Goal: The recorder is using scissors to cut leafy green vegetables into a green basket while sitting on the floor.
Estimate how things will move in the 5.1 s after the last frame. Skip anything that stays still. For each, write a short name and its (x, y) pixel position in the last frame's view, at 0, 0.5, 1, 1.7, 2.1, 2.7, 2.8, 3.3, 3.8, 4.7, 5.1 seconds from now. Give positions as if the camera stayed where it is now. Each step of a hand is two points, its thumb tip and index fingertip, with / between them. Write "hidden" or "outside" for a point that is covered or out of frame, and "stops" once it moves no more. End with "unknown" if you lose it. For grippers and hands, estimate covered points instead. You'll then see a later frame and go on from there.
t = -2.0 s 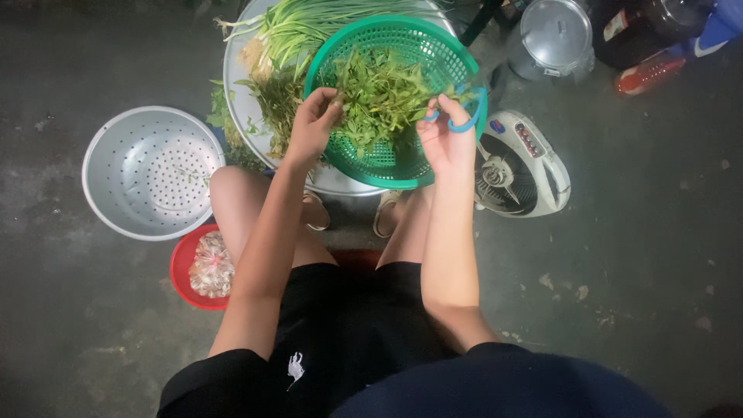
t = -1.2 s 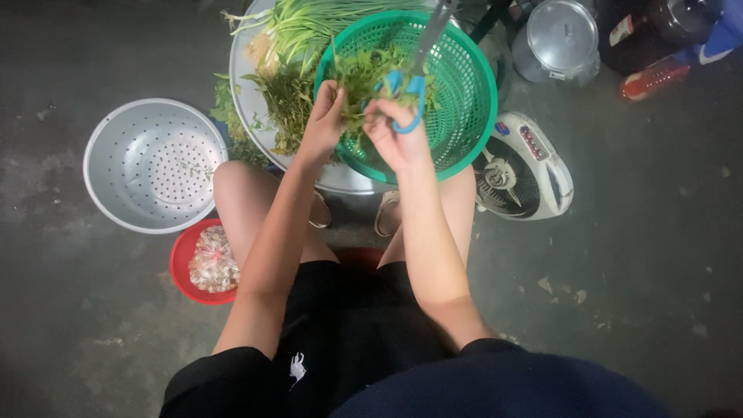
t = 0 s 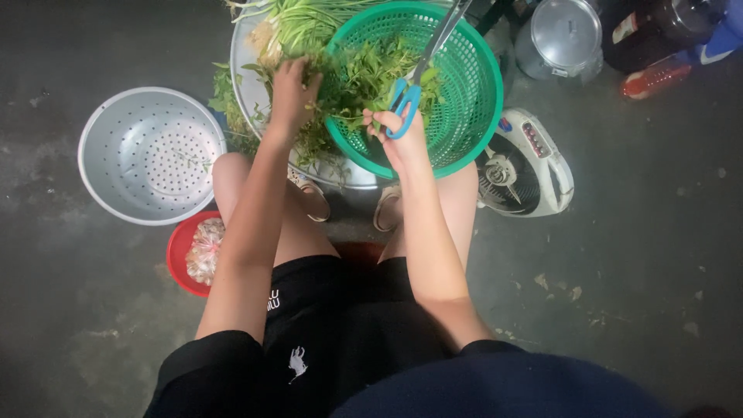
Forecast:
blue-handled scissors: (418, 74) (439, 70) (449, 75) (448, 81) (435, 117) (379, 132) (380, 132) (382, 131) (389, 127) (372, 133) (375, 131)
leafy herb sprig: (353, 117) (373, 115) (378, 105) (388, 94) (359, 58) (352, 51) (353, 52) (354, 56) (357, 79) (361, 89) (368, 85)
left hand: (318, 75)/(305, 54) (368, 124)/(364, 102) (344, 86)/(347, 92) (354, 77)/(358, 83) (342, 53)/(345, 59) (335, 48)/(336, 55) (335, 49)/(337, 55) (330, 53)/(335, 57) (345, 70)/(344, 73) (356, 106)/(355, 98) (363, 104)/(358, 99)
right hand: (377, 113)/(382, 103) (400, 107)/(408, 91) (407, 115)/(414, 102) (411, 108)/(420, 103) (420, 138)/(397, 143) (384, 149)/(367, 176) (386, 148)/(367, 174) (387, 144)/(374, 171) (384, 143)/(381, 167) (362, 151)/(374, 174) (364, 146)/(373, 169)

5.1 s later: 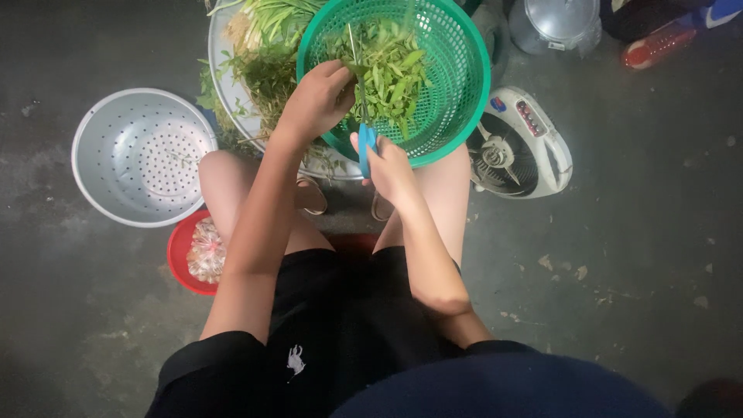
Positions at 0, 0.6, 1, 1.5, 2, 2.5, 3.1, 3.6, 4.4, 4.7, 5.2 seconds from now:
blue-handled scissors: (365, 118) (378, 111) (375, 110) (340, 103) (339, 115) (367, 102) (337, 117) (343, 118) (360, 107) stops
pile of trimmed herb stems: (267, 84) (267, 84) (267, 84) (267, 84) (272, 88) (271, 85) (269, 100) stops
long leafy herb sprig: hidden hidden hidden hidden hidden hidden (292, 13) (359, 38) (377, 60) (355, 58) (342, 61)
left hand: (351, 91)/(345, 86) (310, 64)/(310, 59) (274, 78)/(276, 78) (256, 74)/(257, 68) (236, 73)/(232, 75) (232, 73)/(228, 70) (263, 36)/(266, 36) (306, 48)/(308, 48) (339, 68)/(337, 63) (342, 69)/(339, 64) (339, 69)/(332, 64)
right hand: (354, 134)/(365, 158) (370, 126)/(372, 152) (368, 124)/(369, 151) (361, 110)/(349, 142) (354, 112)/(337, 142) (378, 109)/(358, 138) (345, 134)/(336, 159) (343, 137)/(342, 156) (360, 123)/(350, 141) (359, 123)/(350, 142) (356, 127)/(352, 148)

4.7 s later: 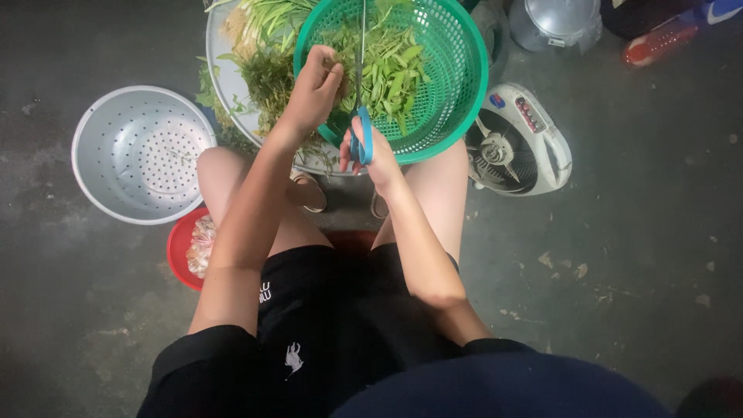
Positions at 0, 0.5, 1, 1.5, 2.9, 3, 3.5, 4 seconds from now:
blue-handled scissors: (360, 104) (356, 105) (362, 110) (375, 101) stops
long leafy herb sprig: (354, 56) (341, 58) (333, 51) (195, 25) hidden hidden hidden hidden
left hand: (342, 66)/(338, 62) (339, 66)/(331, 62) (333, 65)/(327, 59) (212, 35)/(204, 34) (282, 101)/(271, 92) (277, 101)/(267, 102) (276, 105)/(264, 90) (282, 99)/(237, 84)
right hand: (358, 120)/(348, 139) (355, 124)/(350, 144) (357, 123)/(358, 148) (369, 114)/(364, 139) (373, 111)/(368, 134) stops

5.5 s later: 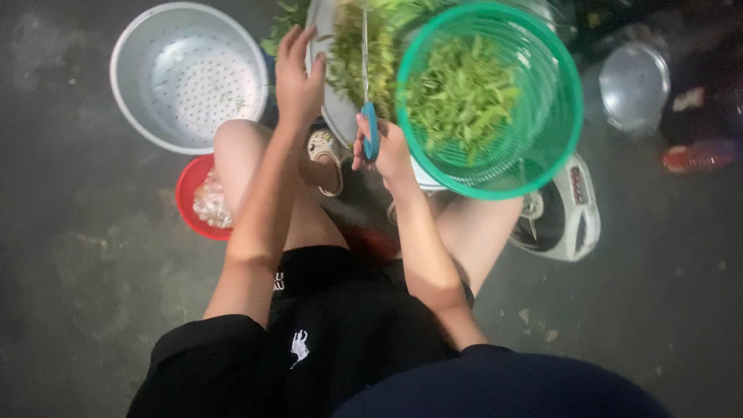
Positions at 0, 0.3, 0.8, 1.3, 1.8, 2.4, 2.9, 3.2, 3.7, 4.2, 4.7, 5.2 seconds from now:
blue-handled scissors: (367, 100) (338, 105) (317, 97) (312, 97) (302, 101) (292, 103) (300, 118) (308, 120) (308, 122) (309, 116) (324, 125) (373, 169)
large bunch of leafy greens: (293, 23) (293, 23) (293, 23) (293, 23) (293, 23) (293, 23) (293, 23) (293, 23) (300, 80) (271, 72) (269, 94) (322, 186)
left hand: (321, 59)/(312, 28) (286, 70)/(278, 49) (285, 80)/(286, 68) (281, 75)/(283, 66) (278, 71)/(280, 61) (272, 83)/(276, 82) unknown
right hand: (363, 117)/(360, 137) (332, 120)/(333, 139) (312, 111)/(314, 130) (307, 110)/(310, 128) (296, 113)/(300, 132) (286, 112)/(291, 129) (295, 127)/(298, 145) (302, 129)/(307, 145) (302, 130)/(307, 147) (303, 126)/(308, 143) (319, 138)/(326, 158) (368, 186)/(369, 207)

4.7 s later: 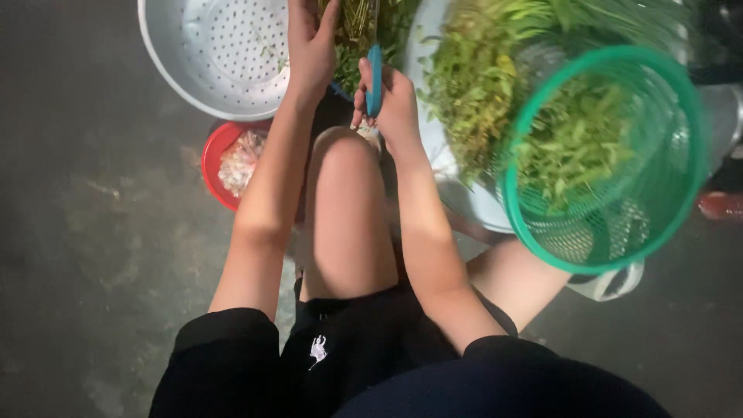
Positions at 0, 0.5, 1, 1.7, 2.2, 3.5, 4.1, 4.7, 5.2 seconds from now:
blue-handled scissors: (375, 44) (422, 111) (459, 144) (499, 140) hidden (539, 114) stops
large bunch of leafy greens: (369, 23) (488, 318) outside outside outside outside outside outside outside
left hand: (336, 3)/outside (384, 68)/(377, 51) (422, 132)/(413, 119) (440, 128)/(426, 121) (491, 155)/(488, 127) (494, 138)/(505, 115) (513, 137)/(499, 147) (512, 131)/(507, 140) (504, 124)/(502, 129)
right hand: (364, 62)/(363, 89) (416, 152)/(406, 173) (455, 208)/(442, 219) (511, 174)/(518, 173) (517, 158)/(528, 154) (564, 192)/(584, 187) (567, 200)/(586, 202) (548, 203)/(569, 208) (552, 207)/(568, 208)

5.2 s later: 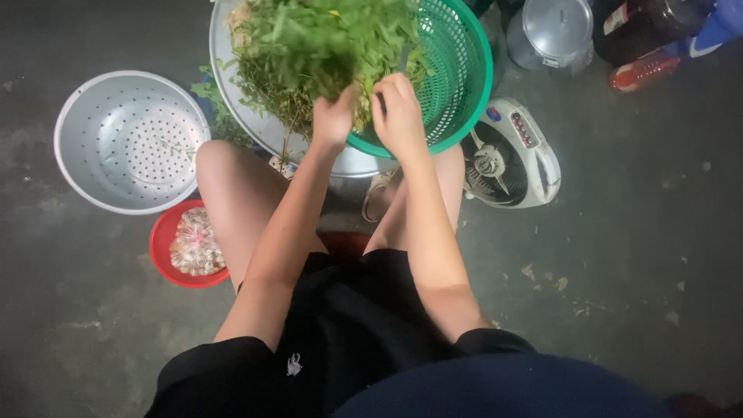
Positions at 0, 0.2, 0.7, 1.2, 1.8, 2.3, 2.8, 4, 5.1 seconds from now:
large bunch of leafy greens: (331, 41) (329, 42) (331, 42) (327, 45) (243, 51) (234, 43) (240, 51) (296, 62) (296, 62)
small herb stem: hidden hidden hidden hidden hidden hidden hidden (381, 82) (386, 68)
left hand: (352, 88)/(356, 94) (341, 76)/(342, 71) (350, 90)/(342, 94) (339, 79)/(334, 72) (221, 73)/(233, 63) (232, 72)/(233, 72) (250, 80)/(201, 83) (374, 77)/(369, 74) (390, 72)/(389, 61)
right hand: (373, 98)/(377, 91) (386, 95)/(388, 89) (405, 83)/(411, 77) (383, 84)/(382, 92) (259, 98)/(290, 66) (270, 99)/(290, 73) (284, 100)/(288, 96) (388, 84)/(382, 79) (394, 72)/(392, 76)

